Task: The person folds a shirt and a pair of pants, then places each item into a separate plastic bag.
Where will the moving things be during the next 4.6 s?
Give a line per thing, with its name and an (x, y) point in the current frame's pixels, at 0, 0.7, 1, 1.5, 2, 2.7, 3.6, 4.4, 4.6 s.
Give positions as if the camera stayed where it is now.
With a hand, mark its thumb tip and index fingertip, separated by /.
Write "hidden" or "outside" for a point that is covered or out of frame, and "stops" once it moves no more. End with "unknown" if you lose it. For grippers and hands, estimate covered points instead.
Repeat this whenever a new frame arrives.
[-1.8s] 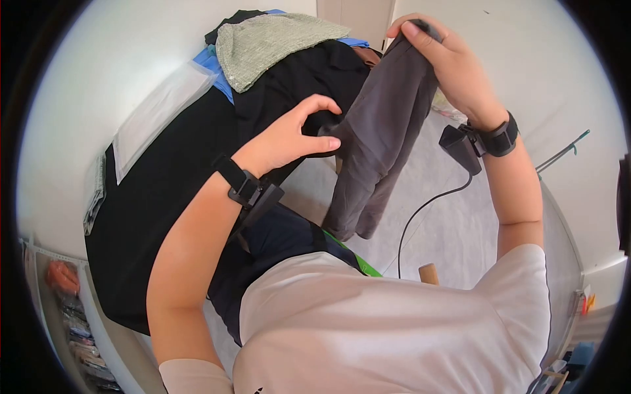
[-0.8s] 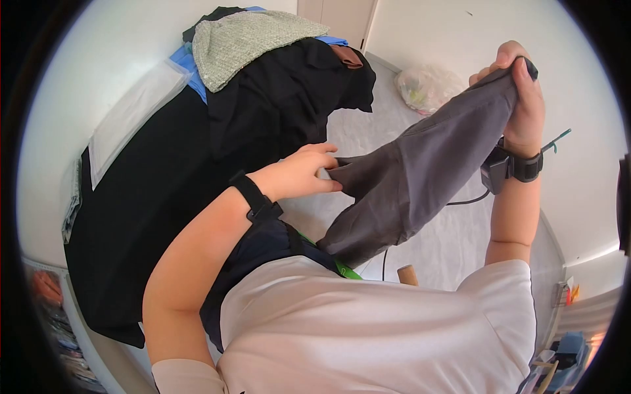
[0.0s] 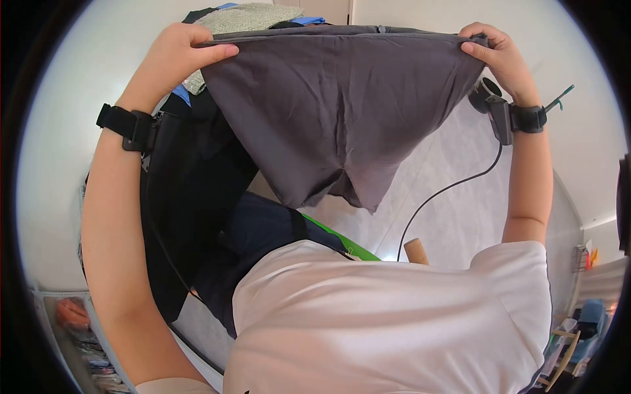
dark gray pants: (340, 113) (355, 114) (353, 123) (364, 139) (364, 129) (371, 121) (356, 144) (359, 135) (364, 137)
left hand: (233, 49)/(196, 60) (248, 69)/(226, 65) (248, 75)/(227, 65) (252, 99)/(253, 92) (269, 91)/(247, 86) (262, 67)/(258, 67) (341, 67)/(339, 68) (331, 66)/(339, 69) (343, 70)/(349, 75)
right hand: (463, 47)/(464, 41) (466, 77)/(471, 70) (465, 75)/(467, 69) (465, 79)/(460, 74) (471, 85)/(466, 77) (477, 75)/(472, 68) (367, 77)/(370, 61) (419, 106)/(416, 84) (401, 122)/(401, 93)

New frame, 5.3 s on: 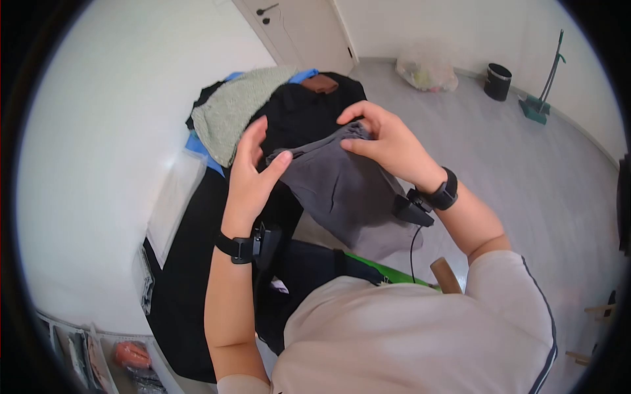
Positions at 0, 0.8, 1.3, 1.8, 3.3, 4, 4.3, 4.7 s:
dark gray pants: (345, 192) (350, 177) (284, 149) (267, 182) (195, 265) (182, 282) stops
left hand: (283, 149)/(273, 125) (341, 131)/(332, 126) (247, 28)/(236, 28) (48, 144)/(54, 138) (156, 331)/(158, 334) (164, 352)/(171, 356) (164, 351)/(172, 358) (170, 357)/(177, 362)
right hand: (345, 145)/(343, 127) (412, 189)/(405, 172) (389, 210)/(385, 187) (415, 170)/(413, 164) (207, 168)/(205, 162) (253, 155)/(262, 149) (258, 155)/(265, 145) (258, 157)/(269, 150)

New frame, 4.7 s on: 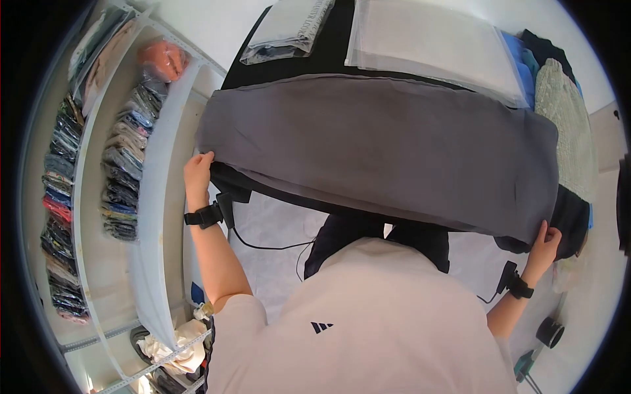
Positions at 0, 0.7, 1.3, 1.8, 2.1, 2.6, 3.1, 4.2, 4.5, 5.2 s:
dark gray pants: (380, 150) (381, 153) (383, 147) (404, 149) (440, 155) (422, 161) (498, 169) (477, 171) (478, 168) (413, 150)
left hand: (212, 152)/(212, 163) (214, 152)/(198, 153) (218, 135)/(204, 129) (262, 89)/(261, 68) (411, 170)/(409, 134) (396, 217)/(408, 192) (431, 207)/(419, 177) (407, 138)/(393, 137) (403, 121)/(405, 115) (307, 160)/(295, 142)
right hand: (545, 223)/(549, 230) (542, 229)/(547, 236) (530, 209)/(544, 199) (470, 176)/(460, 166) (456, 138)/(428, 139) (402, 84)/(390, 72) (571, 149)/(560, 125) (545, 186)/(551, 186) (548, 179)/(543, 165) (500, 128)/(498, 130)

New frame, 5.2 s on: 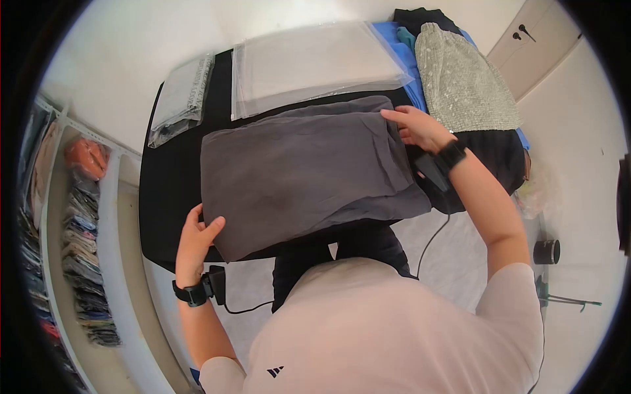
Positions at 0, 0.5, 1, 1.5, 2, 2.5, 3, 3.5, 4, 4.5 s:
dark gray pants: (308, 172) (308, 173) (307, 175) (299, 176) (306, 163) (362, 156) (357, 157) (359, 151) (361, 149) (362, 155)
left hand: (222, 219)/(210, 206) (231, 225)/(214, 204) (229, 227)/(209, 203) (208, 214)/(203, 202) (215, 169)/(222, 152) (408, 158)/(394, 127) (349, 227)/(370, 197) (367, 220)/(384, 193) (374, 220)/(388, 195) (372, 216)/(388, 198)
right hand: (383, 113)/(387, 115) (396, 125)/(401, 123) (403, 160)/(403, 143) (368, 199)/(361, 173) (319, 215)/(316, 182) (418, 139)/(394, 145) (377, 102)/(374, 109) (381, 92)/(380, 100) (411, 141)/(411, 128) (289, 114)/(303, 102)

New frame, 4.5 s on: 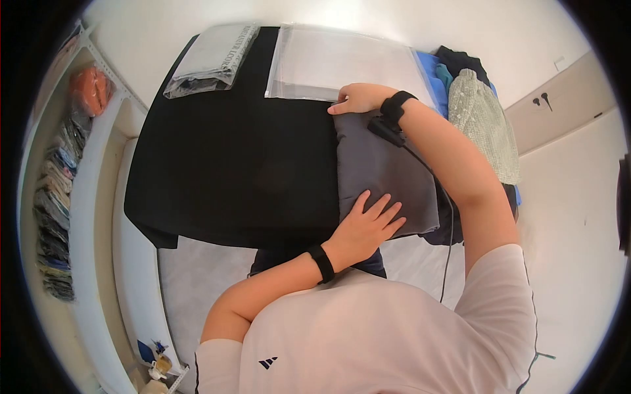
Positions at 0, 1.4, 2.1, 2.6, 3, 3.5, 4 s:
dark gray pants: (385, 172) (379, 174) (386, 173) (384, 168) (388, 166) (385, 169) (357, 166)
left hand: (385, 232)/(403, 218) (347, 238)/(349, 232) (364, 240)/(363, 231) (388, 235)/(416, 214) (385, 242)/(414, 221) (382, 247)/(404, 227) (382, 247)/(401, 227)
right hand: (330, 111)/(342, 104) (334, 166)/(347, 159) (417, 130)/(418, 138) (418, 144)/(409, 153) (432, 154)/(413, 144) (409, 163)/(396, 152) (388, 193)/(384, 175)

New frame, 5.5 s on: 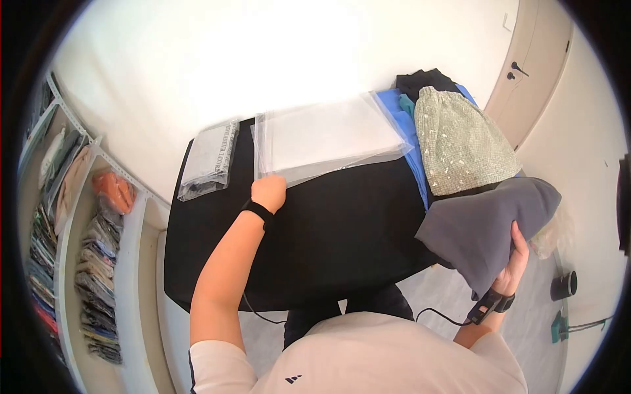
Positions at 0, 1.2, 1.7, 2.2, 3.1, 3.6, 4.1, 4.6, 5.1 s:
dark gray pants: (483, 231) hidden (383, 240) (359, 254) (353, 259) (362, 253) (361, 250) (354, 248) (351, 241)
clear plastic bag: (325, 143) (316, 190) (301, 192) (297, 189) (309, 185) (306, 182) (303, 180) (302, 180) (302, 188)
left hand: (278, 188)/(277, 191) (318, 259)/(323, 237) (300, 242)/(308, 219) (304, 219)/(317, 196) (308, 208)/(322, 190) (308, 207)/(322, 185) (310, 205)/(325, 183) (313, 214)/(336, 187) (291, 262)/(277, 254)

